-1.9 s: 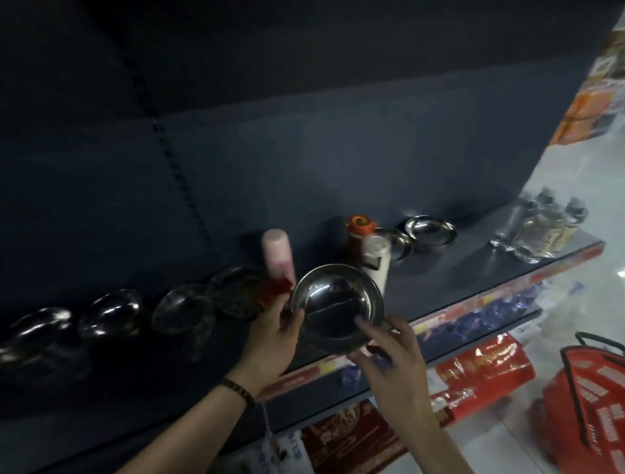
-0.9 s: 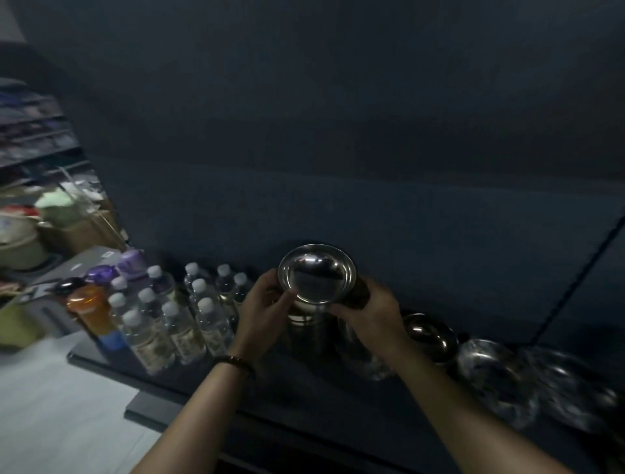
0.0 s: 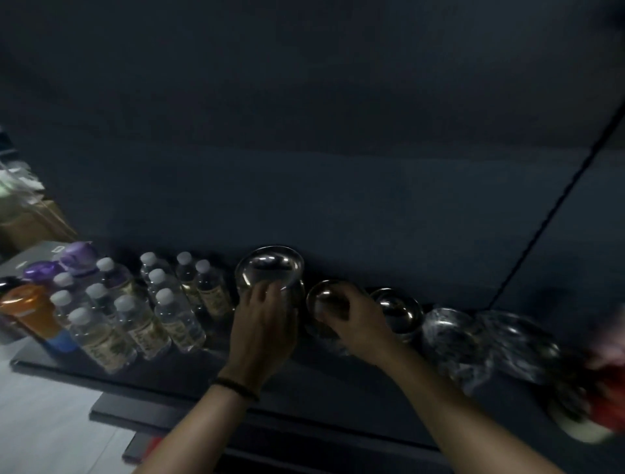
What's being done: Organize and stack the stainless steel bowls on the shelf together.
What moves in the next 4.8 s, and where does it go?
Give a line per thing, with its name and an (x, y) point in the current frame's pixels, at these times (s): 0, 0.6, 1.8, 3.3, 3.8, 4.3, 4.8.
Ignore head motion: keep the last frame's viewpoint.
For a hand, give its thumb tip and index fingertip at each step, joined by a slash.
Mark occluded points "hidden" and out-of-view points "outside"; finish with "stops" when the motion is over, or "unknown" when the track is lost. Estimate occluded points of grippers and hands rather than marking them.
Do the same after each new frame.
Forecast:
stainless steel bowl: hidden hidden outside (337, 287) (260, 253) (270, 263) (303, 269)
left hand: (287, 307)/(285, 291) outside outside (316, 313)/(296, 273) (253, 276)/(244, 260) (264, 288)/(253, 278) (417, 321)/(410, 306)
right hand: (317, 312)/(326, 288) outside outside (344, 324)/(361, 278) (277, 279)/(286, 245) (289, 294)/(295, 266) (451, 335)/(446, 310)

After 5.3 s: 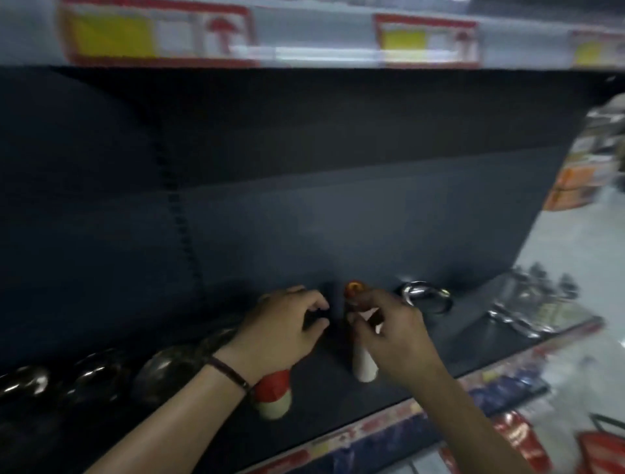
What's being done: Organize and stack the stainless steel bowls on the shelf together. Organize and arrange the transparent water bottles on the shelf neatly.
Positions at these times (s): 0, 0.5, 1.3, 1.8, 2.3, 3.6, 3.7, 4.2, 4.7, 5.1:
stainless steel bowl: (427, 297) (427, 297) (435, 326) (438, 330) (313, 343) outside outside outside outside outside
left hand: (327, 319)/(324, 306) (431, 327)/(426, 312) (430, 365)/(423, 352) (421, 359)/(406, 337) (282, 398)/(270, 331) outside outside outside outside outside
right hand: (355, 320)/(356, 308) (441, 335)/(445, 320) (441, 353)/(448, 348) (445, 374)/(460, 362) (326, 402)/(340, 350) outside outside outside outside outside

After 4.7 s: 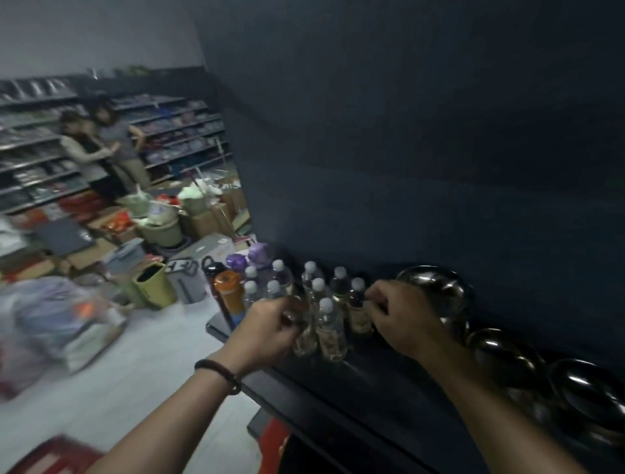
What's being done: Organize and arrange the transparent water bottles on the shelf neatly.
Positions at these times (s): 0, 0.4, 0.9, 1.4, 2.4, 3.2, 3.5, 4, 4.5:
clear water bottle: (251, 297) (251, 297) (237, 302) (228, 298) (333, 424) hidden hidden hidden hidden
left hand: (303, 322)/(306, 313) (215, 306)/(216, 304) (205, 308)/(211, 301) (203, 309)/(209, 302) (350, 447)/(360, 388) unknown
right hand: (365, 303)/(368, 302) (266, 293)/(271, 294) (245, 284)/(247, 281) (241, 282)/(241, 279) (358, 338)/(377, 348) unknown

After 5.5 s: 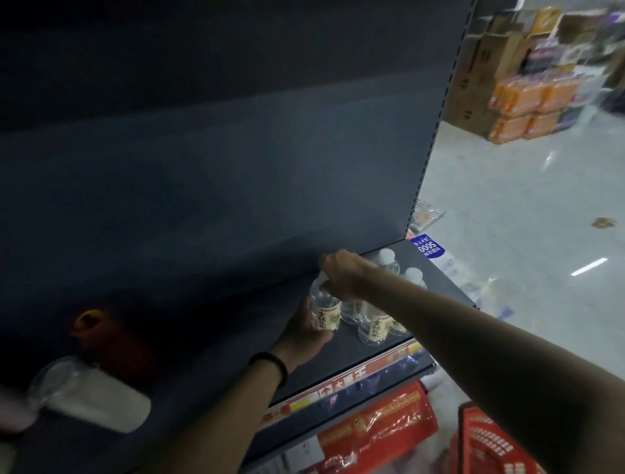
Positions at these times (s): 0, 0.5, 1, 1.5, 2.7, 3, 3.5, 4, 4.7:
left hand: (326, 333)/(327, 297) (335, 332)/(341, 296) (341, 335)/(333, 293) (184, 416)/(180, 412) unknown
right hand: (323, 283)/(328, 272) (324, 285)/(332, 272) (325, 286)/(333, 273) (198, 375)/(202, 338) unknown

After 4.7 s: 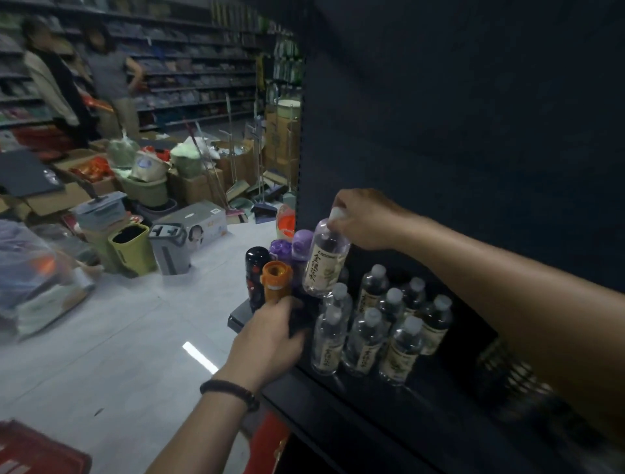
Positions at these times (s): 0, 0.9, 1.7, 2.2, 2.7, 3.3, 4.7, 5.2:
clear water bottle: (326, 256) outside hidden hidden hidden hidden hidden hidden
left hand: (307, 325)/(305, 301) outside unknown

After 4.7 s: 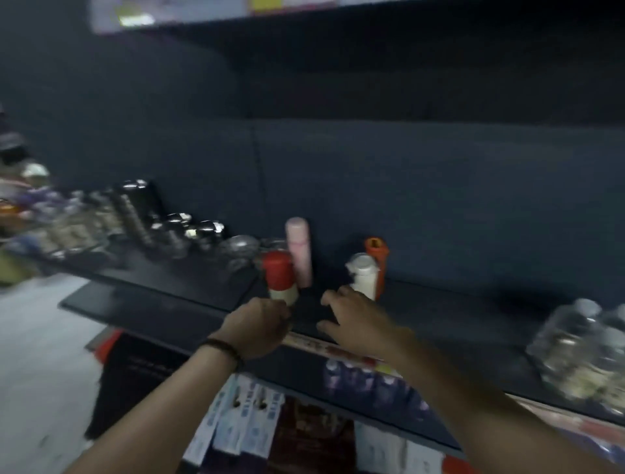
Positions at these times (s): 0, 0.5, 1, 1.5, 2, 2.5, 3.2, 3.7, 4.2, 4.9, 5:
clear water bottle: (42, 236) (42, 236) (42, 236) (42, 236) (42, 236) (38, 237) (56, 239) (183, 295) (326, 340) (499, 329) (508, 327)
left hand: (288, 324)/(285, 322) (60, 327)/(60, 329) outside/(4, 271) outside outside/(1, 235) outside/(3, 238) (35, 241)/(41, 243) (155, 292)/(165, 288) (294, 331)/(306, 326) (478, 324)/(497, 314) (491, 326)/(508, 315)
right hand: (317, 324)/(325, 304) (95, 322)/(113, 302) (39, 254)/(53, 245) (8, 224)/(15, 222) (9, 209)/(13, 209) (17, 217)/(19, 215) (23, 213)/(37, 210) (134, 263)/(142, 261) (306, 303)/(324, 304) (510, 296)/(524, 289) (516, 295)/(531, 288)

